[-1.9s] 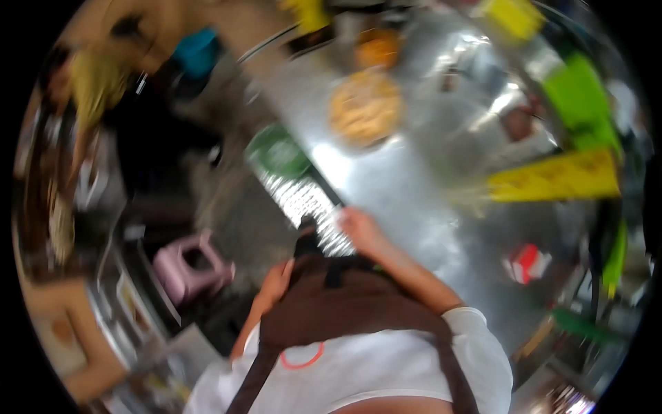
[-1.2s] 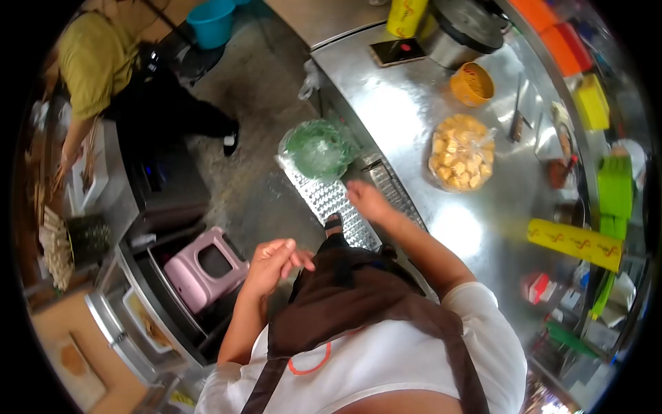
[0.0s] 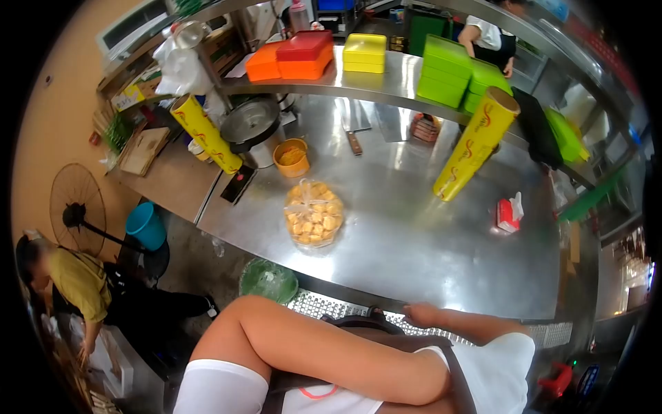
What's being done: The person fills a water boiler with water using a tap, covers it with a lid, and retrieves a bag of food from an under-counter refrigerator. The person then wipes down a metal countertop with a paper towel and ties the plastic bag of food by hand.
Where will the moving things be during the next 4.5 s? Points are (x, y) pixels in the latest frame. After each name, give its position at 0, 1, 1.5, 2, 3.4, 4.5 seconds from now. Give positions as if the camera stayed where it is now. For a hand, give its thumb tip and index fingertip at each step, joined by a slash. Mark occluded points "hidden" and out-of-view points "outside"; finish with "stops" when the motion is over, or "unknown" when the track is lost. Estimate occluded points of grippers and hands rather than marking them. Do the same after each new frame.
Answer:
clear plastic bag of yellow food pieces: (313, 214) (313, 214) (313, 214) (317, 210) (374, 253) (376, 253)
left hand: (485, 404)/(502, 390) (497, 369)/(504, 364) (313, 258)/(330, 252) (307, 214)/(301, 214) (359, 255)/(363, 250) (367, 259)/(370, 254)
right hand: (403, 319)/(402, 314) (400, 333)/(400, 327) (405, 316)/(400, 312) (368, 298)/(367, 290) (381, 270)/(387, 276) (397, 250)/(391, 257)

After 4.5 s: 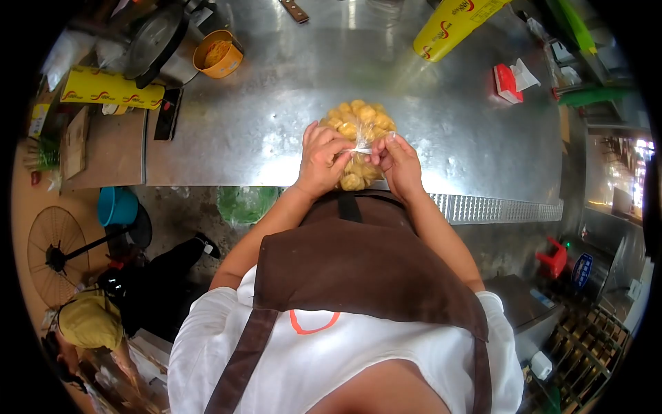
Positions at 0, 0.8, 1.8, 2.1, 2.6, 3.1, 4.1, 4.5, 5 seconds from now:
right hand: (387, 136)/(381, 147) (361, 163)/(361, 166) (362, 146)/(359, 141) (360, 148)/(361, 144) (359, 150)/(363, 145) (360, 149)/(363, 145) (360, 148)/(362, 144) (362, 145)/(362, 144) (376, 140)/(375, 135)

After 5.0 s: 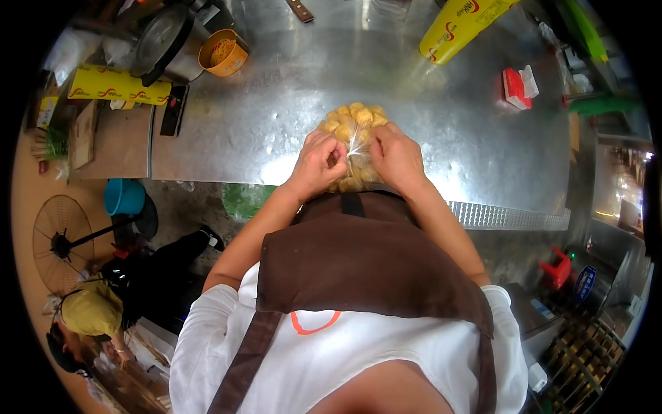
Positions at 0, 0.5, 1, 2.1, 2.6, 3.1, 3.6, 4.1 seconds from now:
right hand: (372, 144)/(372, 139) (358, 152)/(356, 149) (360, 150)/(359, 145) (367, 142)/(366, 135) (362, 149)/(362, 144) (368, 146)/(369, 143) (354, 155)/(358, 152) (354, 156)/(358, 153)

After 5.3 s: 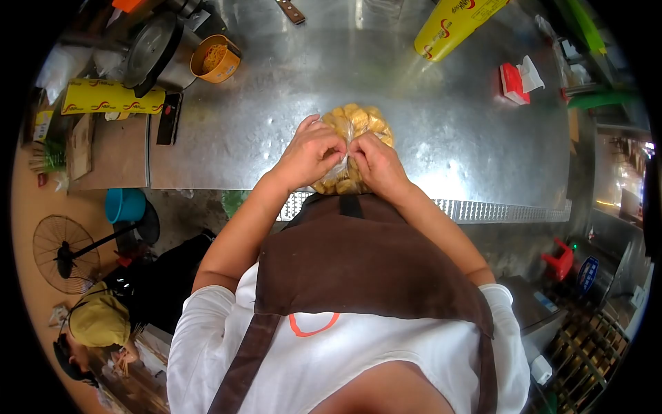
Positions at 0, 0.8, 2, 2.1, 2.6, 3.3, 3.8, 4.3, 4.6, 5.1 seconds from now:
clear plastic bag of yellow food pieces: (352, 142) (355, 138) (364, 139) (363, 139) (366, 143) (351, 140) stops
left hand: (338, 155)/(338, 150) (344, 156)/(342, 154) (340, 155)/(326, 149) (339, 153)/(326, 145) (331, 153)/(329, 151) (340, 153)/(339, 147) (338, 144)/(337, 140) stops
right hand: (353, 154)/(355, 150) (360, 149)/(359, 147) (344, 148)/(350, 149) (345, 149)/(351, 149) (350, 167)/(346, 161) (353, 155)/(354, 147) (353, 146)/(353, 143) stops

